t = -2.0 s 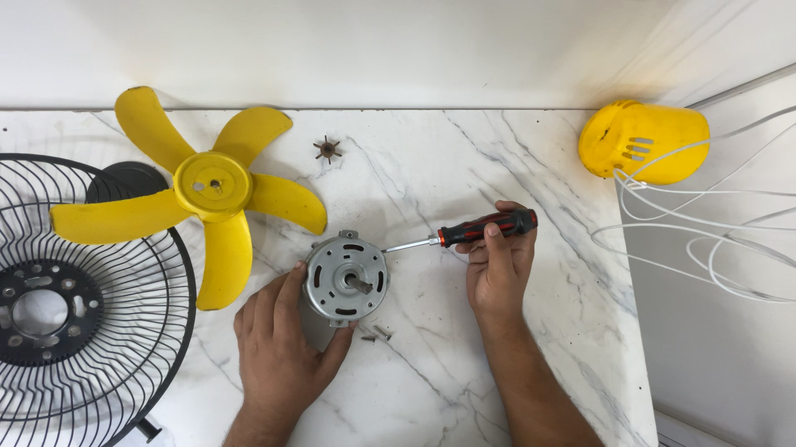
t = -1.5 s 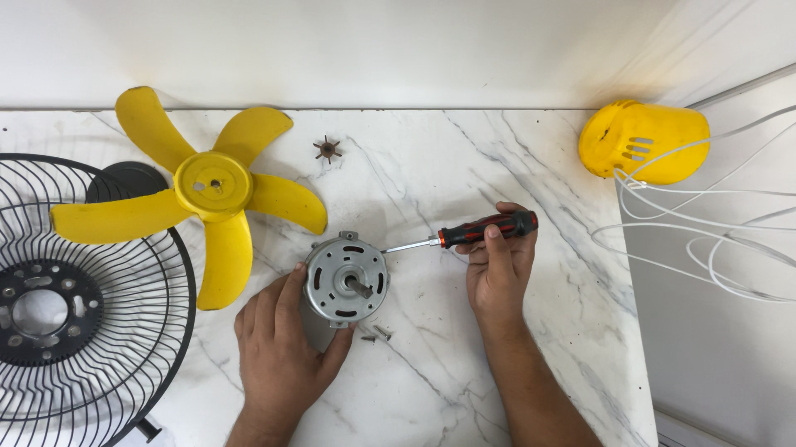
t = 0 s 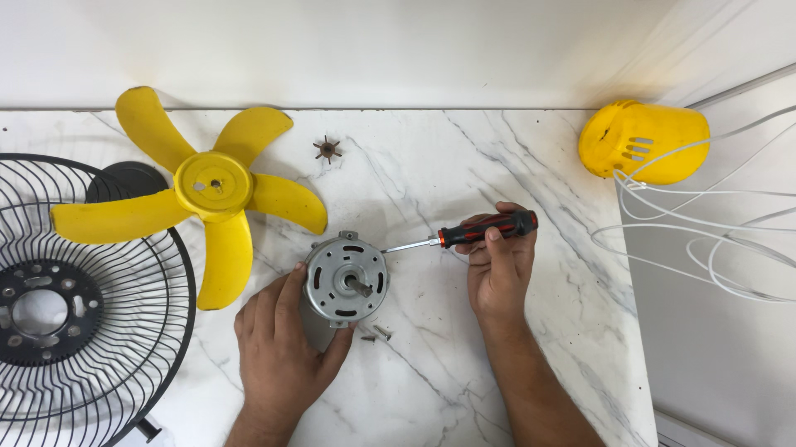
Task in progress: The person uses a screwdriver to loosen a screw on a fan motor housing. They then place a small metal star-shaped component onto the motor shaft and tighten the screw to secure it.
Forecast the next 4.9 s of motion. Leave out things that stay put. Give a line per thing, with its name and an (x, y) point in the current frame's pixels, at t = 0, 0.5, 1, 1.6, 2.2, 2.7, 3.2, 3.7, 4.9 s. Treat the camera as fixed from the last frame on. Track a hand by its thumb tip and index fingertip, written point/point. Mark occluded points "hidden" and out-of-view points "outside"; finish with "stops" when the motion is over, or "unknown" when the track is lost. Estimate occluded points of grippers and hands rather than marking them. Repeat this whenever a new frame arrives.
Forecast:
left hand: (348, 321)/(297, 266) (348, 321)/(297, 265) (348, 322)/(297, 266) (345, 324)/(299, 265) (343, 321)/(298, 267) (344, 325)/(296, 269) (343, 323)/(296, 270) (344, 314)/(294, 257) (353, 311)/(300, 245)
right hand: (494, 228)/(502, 205) (491, 225)/(501, 201) (493, 237)/(504, 206) (484, 254)/(516, 212) (478, 247)/(521, 205) (487, 252)/(517, 216) (483, 251)/(515, 218) (489, 226)/(510, 190) (488, 218)/(512, 190)

